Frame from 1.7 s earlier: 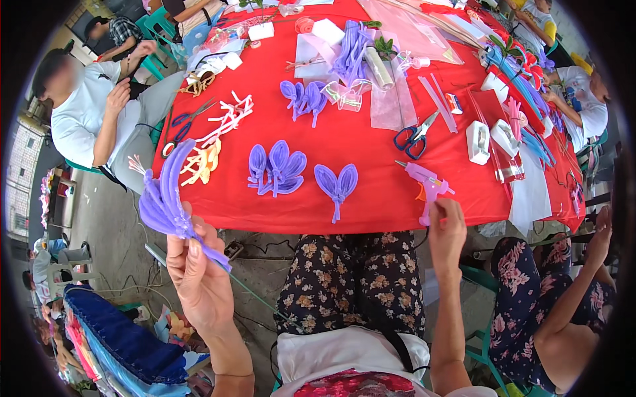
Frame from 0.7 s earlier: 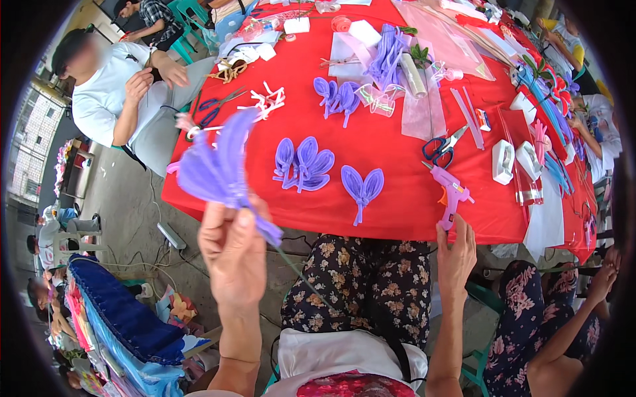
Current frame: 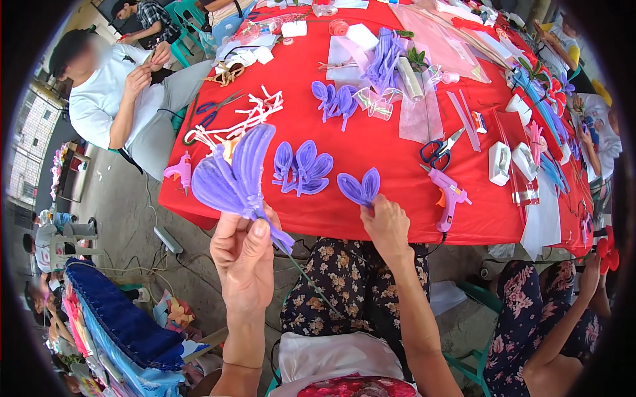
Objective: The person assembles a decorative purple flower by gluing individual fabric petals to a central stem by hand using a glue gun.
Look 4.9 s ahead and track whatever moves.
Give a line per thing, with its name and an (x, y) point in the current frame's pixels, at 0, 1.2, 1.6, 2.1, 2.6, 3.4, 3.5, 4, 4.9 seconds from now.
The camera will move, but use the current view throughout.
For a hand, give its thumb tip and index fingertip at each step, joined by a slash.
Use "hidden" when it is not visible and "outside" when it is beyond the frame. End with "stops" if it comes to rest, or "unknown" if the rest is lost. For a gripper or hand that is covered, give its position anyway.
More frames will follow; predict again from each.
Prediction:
purple flower with stamens and wire stem: (237, 181) (329, 193) (336, 211) (373, 217) (320, 180) (305, 167) (309, 168) (318, 171) (311, 176)
purple two-petal piece: (362, 192) (459, 245) (452, 265) (460, 255) (471, 204) (485, 213) (491, 248) (521, 244) (497, 219)
left hand: (262, 229)/(249, 185) (353, 239)/(347, 216) (360, 250)/(356, 236) (359, 248)/(365, 227) (352, 229)/(347, 204) (338, 213)/(333, 186) (340, 214)/(335, 188) (349, 220)/(345, 192) (344, 228)/(337, 199)
right hand: (364, 208)/(378, 205) (400, 257)/(408, 238) (388, 274)/(388, 255) (408, 259)/(405, 249) (456, 239)/(434, 232) (468, 238)/(458, 226) (472, 260)/(456, 245) (468, 252)/(453, 225) (461, 245)/(448, 217)

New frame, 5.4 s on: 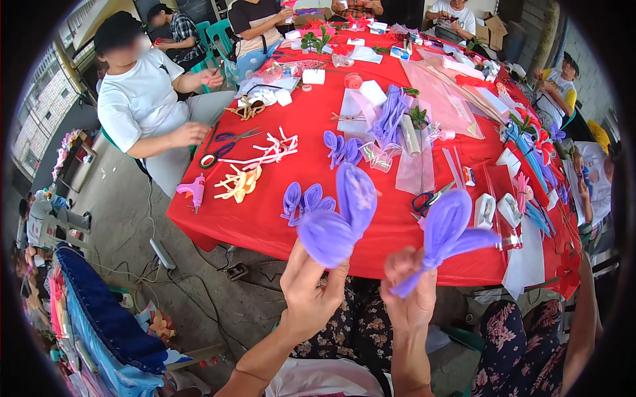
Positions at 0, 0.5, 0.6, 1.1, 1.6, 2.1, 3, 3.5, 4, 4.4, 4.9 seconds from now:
purple flower with stamens and wire stem: (338, 220) (320, 206) (322, 207) (326, 211) (314, 211) (335, 212) (338, 221) (333, 221) (290, 206) (292, 213) (313, 229)
purple two-petal piece: (452, 233) (413, 221) (425, 229) (409, 237) (389, 225) (376, 237) (392, 236) (392, 229) (377, 293) stops
left hand: (342, 254)/(342, 236) (336, 253)/(334, 225) (335, 253)/(334, 225) (342, 259)/(341, 230) (331, 254)/(336, 224) (349, 253)/(354, 231) (354, 257)/(354, 238) (349, 259)/(351, 241) (306, 239)/(307, 222) (307, 248)/(307, 228) (329, 268)/(329, 249)
right hand: (426, 265)/(415, 259) (408, 258)/(397, 263) (409, 263)/(401, 271) (415, 276)/(385, 287) (407, 246)/(386, 268) (385, 245)/(388, 235) (412, 239)/(399, 233) (415, 246)/(402, 240) (436, 264)/(431, 265) (399, 300)/(396, 317) (370, 299)/(367, 309)

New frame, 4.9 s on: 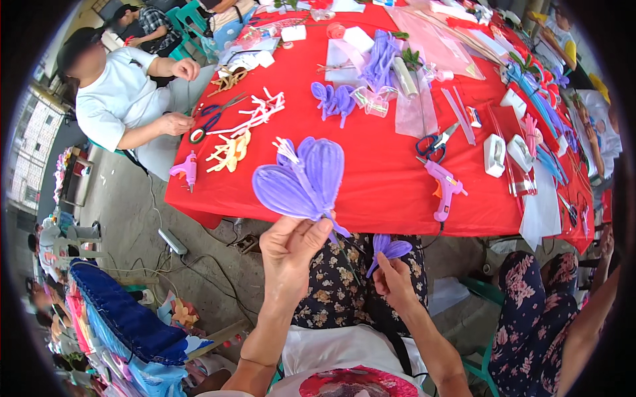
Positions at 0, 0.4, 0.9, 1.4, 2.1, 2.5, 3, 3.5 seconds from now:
purple flower with stamens and wire stem: (302, 185) (299, 183) (318, 180) (331, 188) (335, 190) (333, 192) (332, 195) (332, 200)
purple two-petal piece: (389, 249) (390, 267) (471, 220) (426, 187) (427, 179) (427, 184) (425, 192) (428, 195)
left hand: (326, 226)/(323, 205) (321, 226)/(319, 202) (342, 227)/(340, 201) (356, 236)/(351, 211) (360, 236)/(355, 212) (360, 239)/(355, 216) stops
right hand: (381, 255)/(380, 267) (395, 275)/(394, 287) (449, 251)/(445, 242) (405, 225)/(401, 214) (401, 216)/(399, 205) (394, 225)/(395, 208) (386, 237)/(393, 215) (381, 240)/(394, 216)

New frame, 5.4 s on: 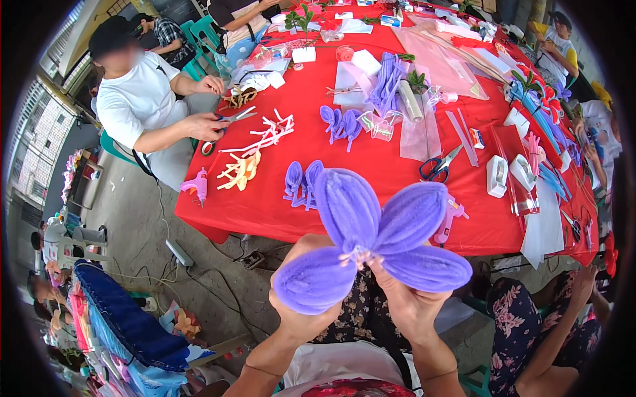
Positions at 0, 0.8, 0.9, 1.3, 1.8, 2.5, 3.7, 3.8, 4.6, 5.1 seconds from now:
purple flower with stamens and wire stem: (333, 243) (330, 233) (334, 222) (323, 211) (327, 204) (324, 202) (321, 195) (321, 196) (336, 192) (340, 209)
purple two-petal piece: (414, 242) (400, 228) (400, 216) (399, 208) (404, 206) (403, 196) (401, 203) (401, 205) (406, 211) (412, 227)
left hand: (348, 269)/(341, 251) (344, 258)/(341, 244) (344, 249)/(340, 237) (348, 238)/(342, 228) (343, 241)/(344, 224) (345, 239)/(342, 222) (351, 235)/(345, 219) (353, 235)/(348, 217) (357, 231)/(351, 215) (355, 240)/(351, 225)
right hand: (372, 265)/(381, 247) (363, 252)/(366, 237) (364, 246)/(366, 230) (369, 242)/(373, 225) (368, 239)/(376, 222) (362, 243)/(369, 221) (363, 245)/(371, 216) (362, 247)/(371, 218) (377, 249)/(381, 221) (375, 254)/(384, 220)

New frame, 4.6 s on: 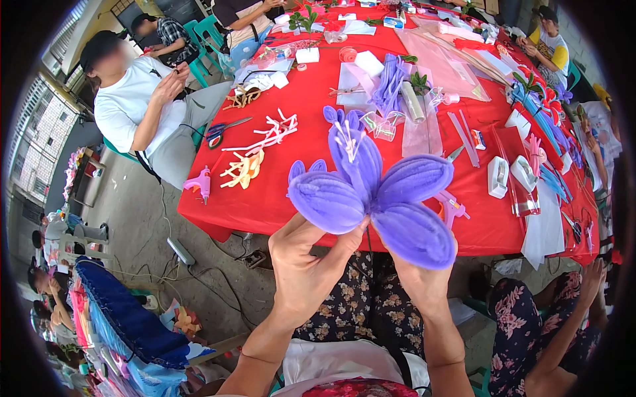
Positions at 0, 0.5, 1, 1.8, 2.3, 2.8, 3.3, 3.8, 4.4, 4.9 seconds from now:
purple flower with stamens and wire stem: (341, 189) (345, 205) (354, 205) (338, 212) (350, 200) (341, 196) (234, 172) (342, 206) (360, 224) (341, 204)
purple two-petal piece: (409, 208) (416, 225) (420, 219) (412, 224) (415, 224) (413, 215) (271, 191) (395, 250) (412, 272) (406, 260)
left hand: (361, 227)/(356, 211) (359, 236)/(356, 221) (351, 247)/(357, 228) (350, 245)/(351, 228) (362, 237)/(358, 225) (361, 236)/(358, 222) (264, 218)/(265, 208) (341, 253)/(347, 236) (361, 263)/(365, 242) (348, 252)/(353, 232)
right hand: (380, 245)/(385, 218) (378, 250)/(387, 217) (380, 237)/(384, 224) (383, 251)/(388, 217) (381, 255)/(384, 223) (382, 249)/(388, 220) (488, 187)/(474, 199) (435, 190)/(423, 189) (393, 257)/(385, 222) (423, 240)/(423, 211)

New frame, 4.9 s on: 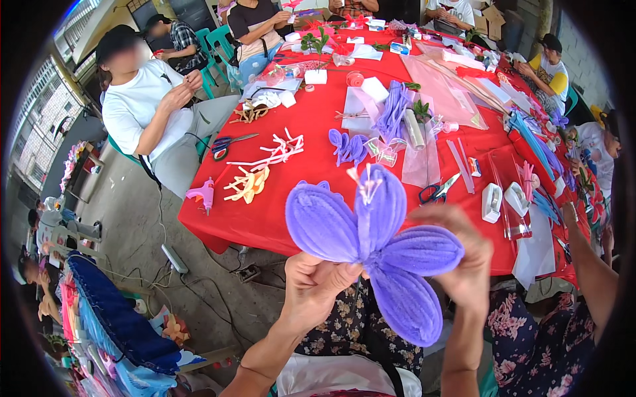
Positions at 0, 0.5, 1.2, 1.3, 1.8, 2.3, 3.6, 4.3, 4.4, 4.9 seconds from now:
purple flower with stamens and wire stem: (353, 223) (382, 227) (376, 256) (368, 253) (363, 255) (371, 258) (341, 207) (266, 193) (233, 199) (222, 196)
purple two-petal piece: (408, 274) (426, 273) (418, 291) (413, 291) (399, 314) (400, 313) (328, 215) (235, 208) (205, 216) (226, 209)
left hand: (358, 266)/(362, 248) (374, 270)/(378, 251) (356, 287)/(356, 276) (355, 287)/(353, 276) (358, 286)/(350, 257) (362, 280)/(359, 268) (344, 235)/(360, 229) (285, 224)/(289, 210) (255, 227)/(258, 212) (237, 227)/(240, 216)
right hand: (423, 257)/(424, 232) (389, 271)/(396, 249) (375, 271)/(375, 242) (373, 271)/(374, 243) (377, 291)/(378, 261) (386, 292)/(388, 264) (374, 263)/(372, 219) (450, 233)/(448, 218) (458, 236)/(458, 225) (336, 209)/(341, 211)

